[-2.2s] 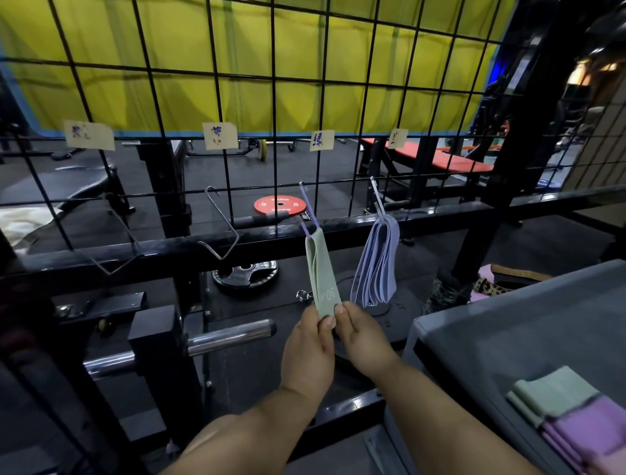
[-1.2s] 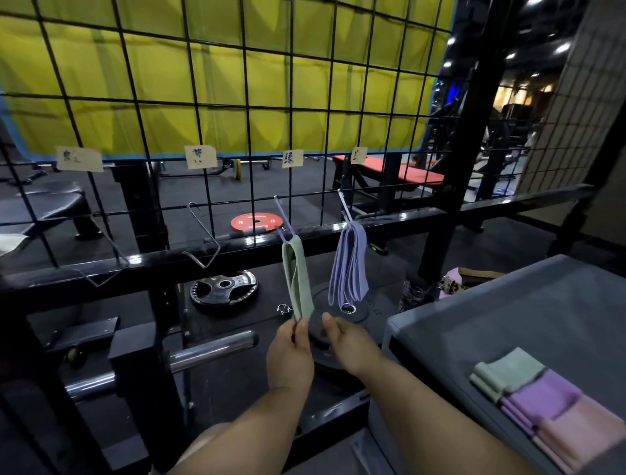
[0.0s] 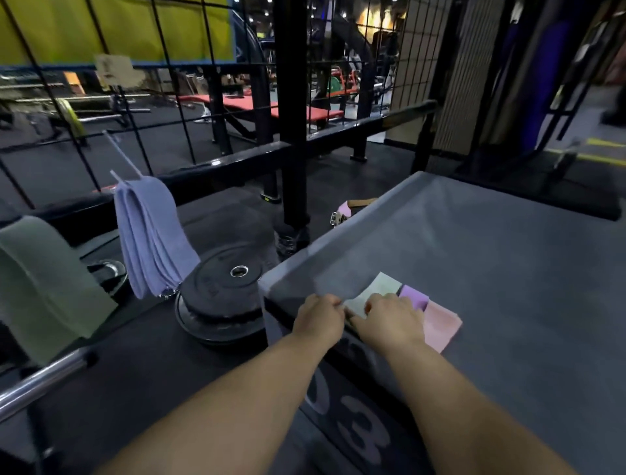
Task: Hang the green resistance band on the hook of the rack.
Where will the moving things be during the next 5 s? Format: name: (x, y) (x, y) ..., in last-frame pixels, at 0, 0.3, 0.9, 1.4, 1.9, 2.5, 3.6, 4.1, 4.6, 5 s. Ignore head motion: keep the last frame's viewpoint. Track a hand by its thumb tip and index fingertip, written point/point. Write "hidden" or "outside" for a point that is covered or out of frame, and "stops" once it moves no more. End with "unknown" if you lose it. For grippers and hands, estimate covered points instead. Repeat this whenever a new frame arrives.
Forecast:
green resistance band: (373, 294) (374, 289) (324, 251) (194, 256) (8, 302) outside outside outside outside outside
left hand: (341, 303)/(339, 300) (345, 303)/(349, 297) (328, 273)/(325, 234) (228, 275)/(212, 225) (90, 300)/(58, 297) outside outside outside outside outside
right hand: (353, 310)/(370, 306) (369, 304)/(372, 308) (332, 250)/(335, 266) (215, 246)/(233, 261) (49, 279)/(108, 294) outside outside outside outside outside

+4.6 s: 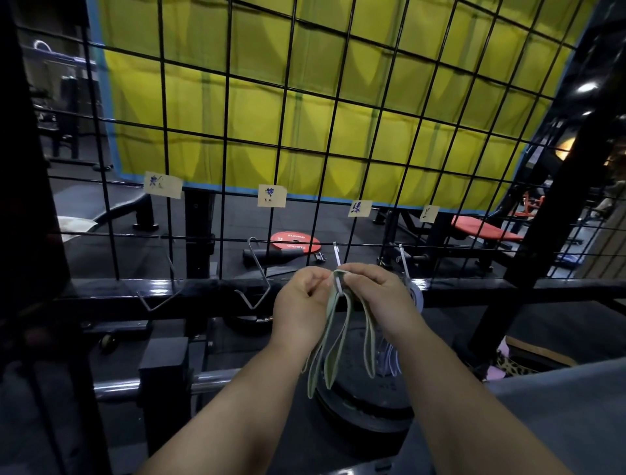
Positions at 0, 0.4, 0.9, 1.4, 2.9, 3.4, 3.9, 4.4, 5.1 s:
green resistance band: (335, 348) (335, 348) (335, 348) (335, 348) (344, 358) (350, 355) (337, 322) (335, 326) hidden
green resistance band: (337, 287) (337, 292) (350, 306) (351, 313) (349, 343) (353, 348) (344, 319) (344, 330) (343, 335)
left hand: (328, 278)/(335, 277) (330, 281)/(338, 284) (323, 294)/(332, 297) (335, 293)/(349, 285) (347, 298)/(350, 277) (339, 304)/(340, 278) (352, 330)/(340, 321) (350, 357)/(339, 358) (343, 371)/(336, 379)
right hand: (346, 277)/(337, 270) (347, 278)/(340, 274) (343, 287)/(336, 283) (348, 282)/(337, 281) (343, 306)/(330, 307) (349, 311)/(332, 312) (351, 342)/(329, 345) (346, 365)/(325, 371) (348, 370)/(333, 385)

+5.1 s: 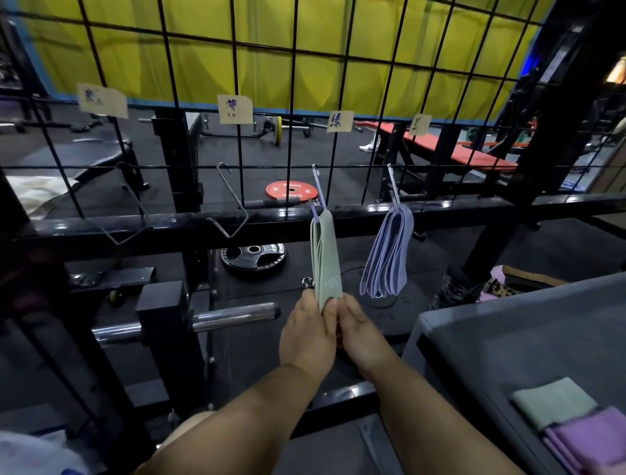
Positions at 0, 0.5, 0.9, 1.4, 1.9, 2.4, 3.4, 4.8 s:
green resistance band: (328, 260) (327, 263) (329, 264) (338, 269) (301, 236) stops
green resistance band: (554, 403) (554, 403) (554, 403) (554, 403) (554, 403) (554, 403) (516, 359) (411, 286)
left hand: (332, 296)/(326, 305) (331, 296)/(329, 300) (328, 296)/(327, 306) (328, 302)/(323, 314) (371, 319)/(361, 339) (506, 380)/(499, 376) (505, 380)/(514, 335) (412, 285)/(416, 271)
right hand: (337, 295)/(324, 311) (336, 299)/(322, 310) (333, 299)/(322, 313) (335, 301)/(323, 317) (395, 317)/(380, 329) (529, 374)/(524, 378) (524, 354)/(533, 352) (419, 293)/(423, 284)

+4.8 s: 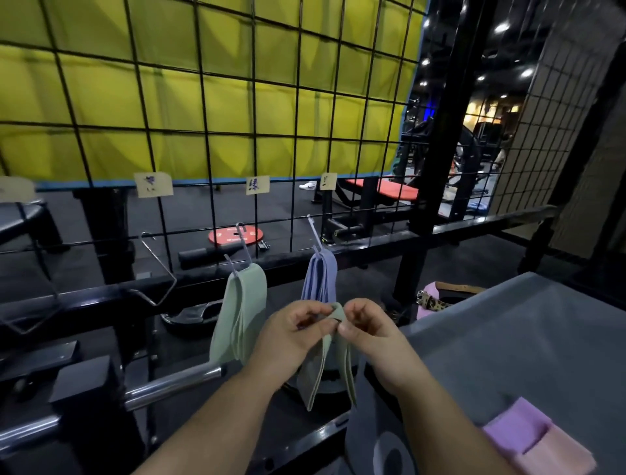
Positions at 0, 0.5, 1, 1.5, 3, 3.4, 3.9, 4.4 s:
green resistance band: (333, 323) (274, 293) (234, 263) (234, 259) (254, 264) (268, 276) (280, 293) (290, 296)
left hand: (334, 322)/(335, 309) (268, 299)/(265, 294) (220, 266)/(220, 254) (213, 251)/(213, 245) (233, 249)/(243, 238) (236, 259)/(250, 248) (241, 284)/(242, 264) (237, 281)/(245, 249)
right hand: (338, 329)/(343, 320) (274, 301)/(272, 288) (229, 261)/(231, 251) (220, 252)/(228, 244) (250, 242)/(243, 241) (247, 249)/(245, 249) (248, 261)/(249, 260) (265, 254)/(260, 250)

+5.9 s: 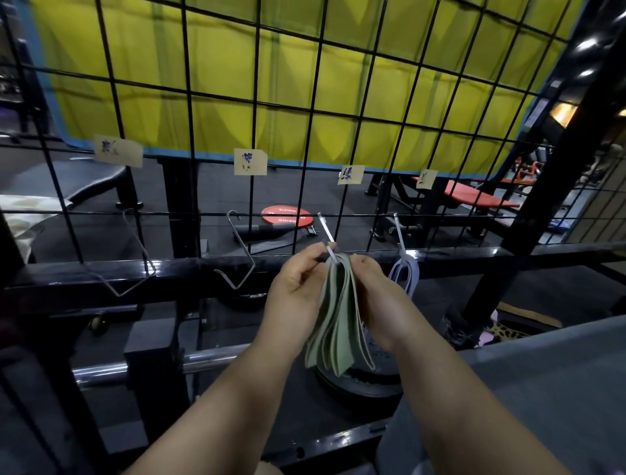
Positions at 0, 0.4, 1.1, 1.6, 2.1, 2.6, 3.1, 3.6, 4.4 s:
green resistance band: (346, 309) (345, 306) (350, 314) (331, 285) (330, 293) (330, 298) (328, 303) stops
left hand: (326, 263)/(339, 246) (325, 255)/(339, 255) (317, 243)/(332, 257) (349, 286)/(327, 271) (331, 305)/(329, 306) (343, 319)/(331, 315) (341, 334)/(323, 332) (326, 339)/(321, 339) (324, 348)/(324, 356)
right hand: (348, 257)/(332, 264) (348, 251)/(332, 255) (343, 266)/(328, 269) (339, 295)/(321, 294) (333, 329)/(315, 331) (339, 339)/(318, 347) (334, 343)/(317, 343) (339, 347)/(320, 344) (332, 347)/(319, 355)

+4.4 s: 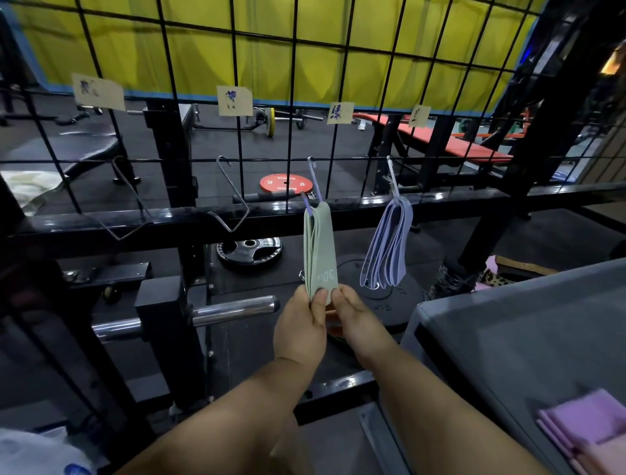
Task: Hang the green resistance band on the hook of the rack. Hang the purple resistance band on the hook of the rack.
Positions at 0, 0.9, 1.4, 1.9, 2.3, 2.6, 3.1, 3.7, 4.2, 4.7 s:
purple resistance band: (584, 419) (584, 419) (584, 419) (584, 419) (592, 417) (576, 412) (549, 368) (447, 294) (319, 258) (228, 228)
left hand: (321, 289)/(323, 297) (315, 304)/(323, 321) (427, 331)/(421, 349) (555, 413)/(551, 405) (549, 414)/(548, 405) (547, 402)/(570, 391) (565, 389)/(565, 353) (454, 304)/(472, 281) (320, 267)/(329, 245) (211, 231)/(216, 212)
right hand: (330, 289)/(318, 298) (346, 303)/(331, 308) (463, 334)/(444, 343) (597, 429)/(588, 421) (566, 421)/(584, 447) (596, 401)/(590, 426) (580, 363)/(573, 373) (468, 284)/(464, 302) (323, 242)/(329, 264) (232, 216)/(246, 244)

